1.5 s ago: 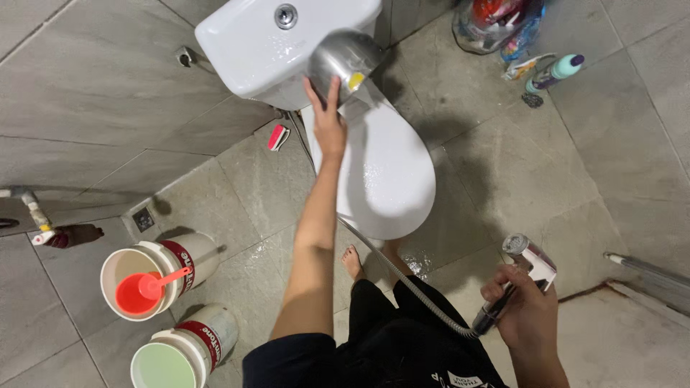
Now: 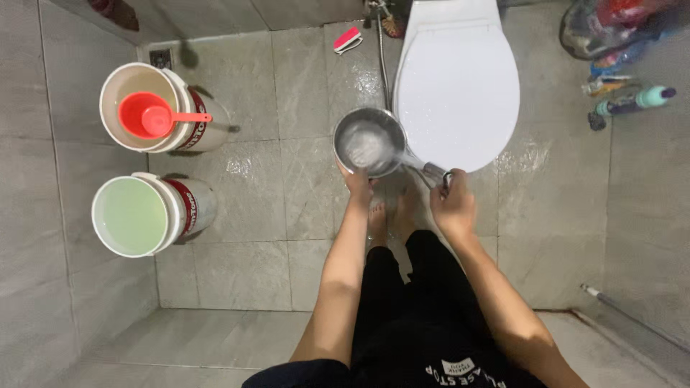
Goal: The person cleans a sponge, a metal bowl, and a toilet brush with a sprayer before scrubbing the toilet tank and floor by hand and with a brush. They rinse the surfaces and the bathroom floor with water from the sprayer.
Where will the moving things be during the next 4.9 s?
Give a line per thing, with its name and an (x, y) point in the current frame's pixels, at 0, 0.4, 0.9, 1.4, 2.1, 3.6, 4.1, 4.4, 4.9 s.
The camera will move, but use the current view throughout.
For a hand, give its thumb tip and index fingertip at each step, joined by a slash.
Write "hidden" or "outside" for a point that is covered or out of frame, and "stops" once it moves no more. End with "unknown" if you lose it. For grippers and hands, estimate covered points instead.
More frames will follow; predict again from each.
metal bowl: (369, 142) (355, 164) (356, 177) (354, 186) (351, 192) (302, 99) (276, 51) (278, 38) (293, 25)
chrome bidet sprayer with hose: (440, 179) (387, 202) (388, 207) (385, 217) (412, 205) (373, 142) (352, 117) (340, 103) (320, 80)
left hand: (366, 165)/(337, 154) (352, 193)/(329, 175) (351, 202)/(333, 189) (351, 207)/(332, 201) (348, 213)/(330, 198) (293, 112)/(291, 110) (265, 66)/(272, 67) (267, 58)/(273, 58) (282, 57)/(284, 58)
right hand: (436, 184)/(447, 175) (386, 207)/(394, 197) (389, 213)/(395, 201) (386, 224)/(390, 211) (410, 212)/(417, 203) (362, 149)/(380, 139) unknown

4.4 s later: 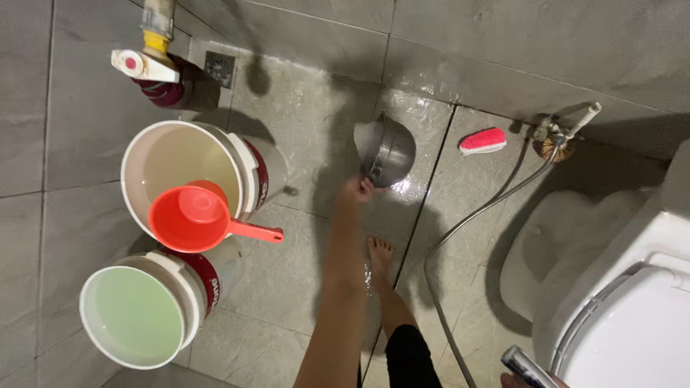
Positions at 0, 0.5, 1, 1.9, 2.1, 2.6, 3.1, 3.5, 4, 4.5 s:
metal bowl: (387, 152) (414, 145) (408, 174) (415, 188) (416, 185) (387, 160) (379, 132) (409, 151) (417, 173) (420, 173)
chrome bidet sprayer with hose: (533, 381) (506, 331) (443, 231) (452, 211) (429, 227) (467, 277) (471, 289) (449, 235) (480, 217) (491, 237)
left hand: (364, 172)/(371, 174) (388, 180)/(385, 175) (393, 189)/(381, 171) (394, 196)/(389, 184) (395, 187)/(392, 177) (382, 183)/(386, 183) (371, 155)/(385, 158) (393, 175)/(372, 159) (393, 196)/(382, 173) (392, 196)/(388, 175)

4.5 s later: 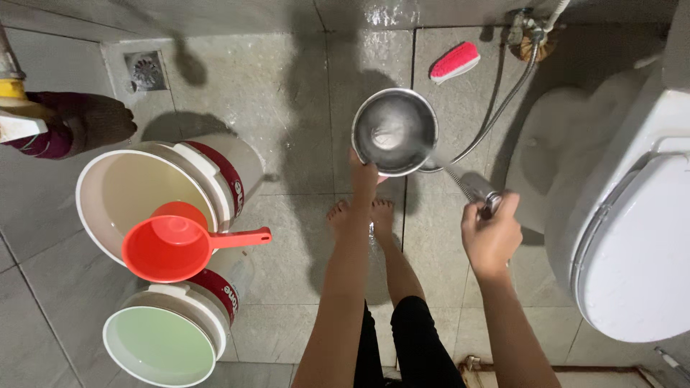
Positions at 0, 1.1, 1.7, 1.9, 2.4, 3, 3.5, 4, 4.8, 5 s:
metal bowl: (395, 131) (382, 143) (348, 90) (354, 86) (382, 115) (380, 129) (368, 128) (368, 118) (451, 142) (450, 142)
chrome bidet sprayer with hose: (483, 194) (434, 212) (453, 227) (456, 225) (448, 204) (455, 214) (445, 236) (489, 263) (471, 331) (469, 332)
left hand: (372, 165)/(362, 144) (364, 169)/(356, 146) (339, 127)/(358, 124) (339, 123)/(360, 121) (365, 146)/(344, 128) (363, 155)/(354, 143) (357, 154)/(365, 152) (354, 152)/(361, 153) (430, 151)/(428, 138) (421, 144)/(416, 138)
right hand: (475, 203)/(493, 198) (431, 222)/(446, 209) (444, 240)/(461, 226) (447, 236)/(464, 224) (447, 214)/(463, 207) (454, 221)/(468, 216) (434, 242)/(451, 230) (475, 271)/(494, 261) (458, 329)/(466, 333) (453, 325)/(461, 332)

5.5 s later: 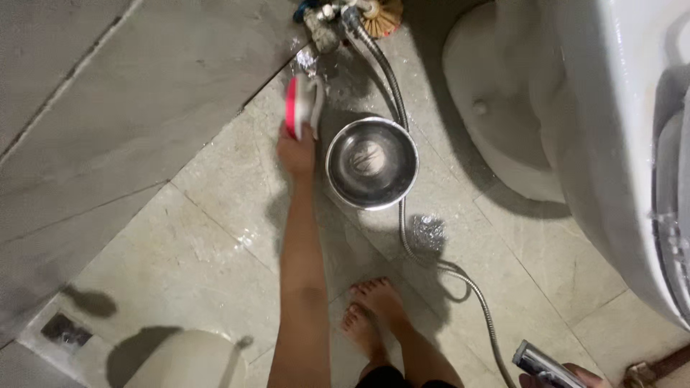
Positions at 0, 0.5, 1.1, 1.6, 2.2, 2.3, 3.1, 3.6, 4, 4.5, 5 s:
metal bowl: (372, 163) (372, 163) (358, 162) (354, 311) outside outside outside outside (689, 35) outside outside
chrome bidet sprayer with hose: (548, 366) (542, 376) outside outside outside outside outside outside outside outside outside
red and white scrub brush: (302, 106) (360, 134) (360, 169) (360, 314) outside outside outside outside (675, 38) outside outside
left hand: (305, 126)/(289, 120) (355, 163)/(346, 170) (332, 181)/(324, 180) (325, 337)/(310, 346) outside outside outside outside (640, 67)/(633, 63) outside outside
right hand: (540, 374)/(555, 373) (520, 381)/(538, 385) outside outside outside outside outside outside outside outside outside

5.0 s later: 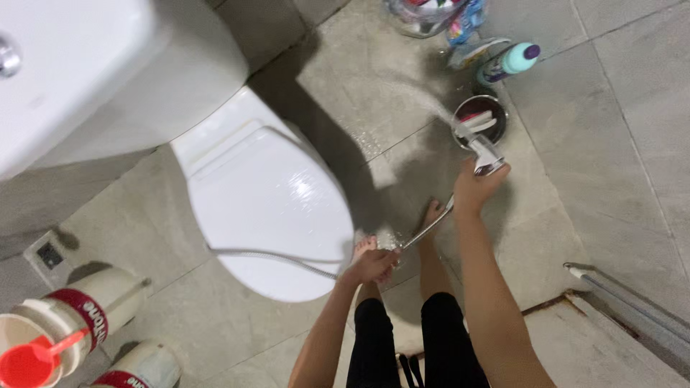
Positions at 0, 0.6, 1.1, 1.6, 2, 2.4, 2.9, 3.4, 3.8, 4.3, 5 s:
chrome bidet sprayer with hose: (485, 156) (459, 220) (451, 284) (434, 288) (439, 289) (446, 290) (406, 282) (150, 128) (22, 36) (1, 58) outside
left hand: (397, 252)/(393, 269) (374, 306)/(364, 322) (373, 346)/(357, 357) (374, 356)/(358, 366) (375, 353)/(362, 363) (377, 358)/(367, 367) (335, 358)/(333, 360) (190, 266)/(202, 261) (133, 237)/(155, 234) (142, 234)/(161, 234) (145, 218)/(164, 221)
right hand: (468, 162)/(488, 159) (449, 224)/(466, 223) (440, 287)/(458, 284) (423, 292)/(439, 285) (426, 293)/(442, 287) (442, 297)/(460, 285) (386, 286)/(415, 279) (150, 139)/(153, 126) (41, 62)/(28, 42) (19, 83)/(10, 58) outside

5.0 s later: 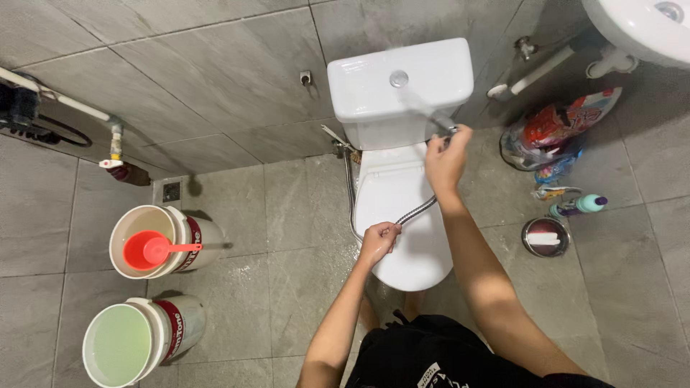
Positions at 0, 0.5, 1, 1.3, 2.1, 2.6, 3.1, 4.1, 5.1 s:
chrome bidet sprayer with hose: (445, 129) (466, 128) (481, 140) (467, 131) (440, 134) (441, 133) (432, 111) (460, 118) (526, 144)
left hand: (399, 226)/(401, 235) (403, 227)/(404, 236) (406, 229)/(405, 239) (407, 229)/(407, 238) (374, 148)/(374, 145) (403, 90)/(400, 73) (372, 69)/(363, 53) (413, 66)/(415, 59) (493, 81)/(491, 59)
right hand: (436, 137)/(456, 128) (450, 140)/(471, 130) (463, 145)/(485, 138) (453, 140)/(474, 131) (426, 144)/(446, 136) (429, 137)/(446, 134) (420, 116)/(437, 113) (448, 124)/(469, 118) (508, 142)/(531, 147)

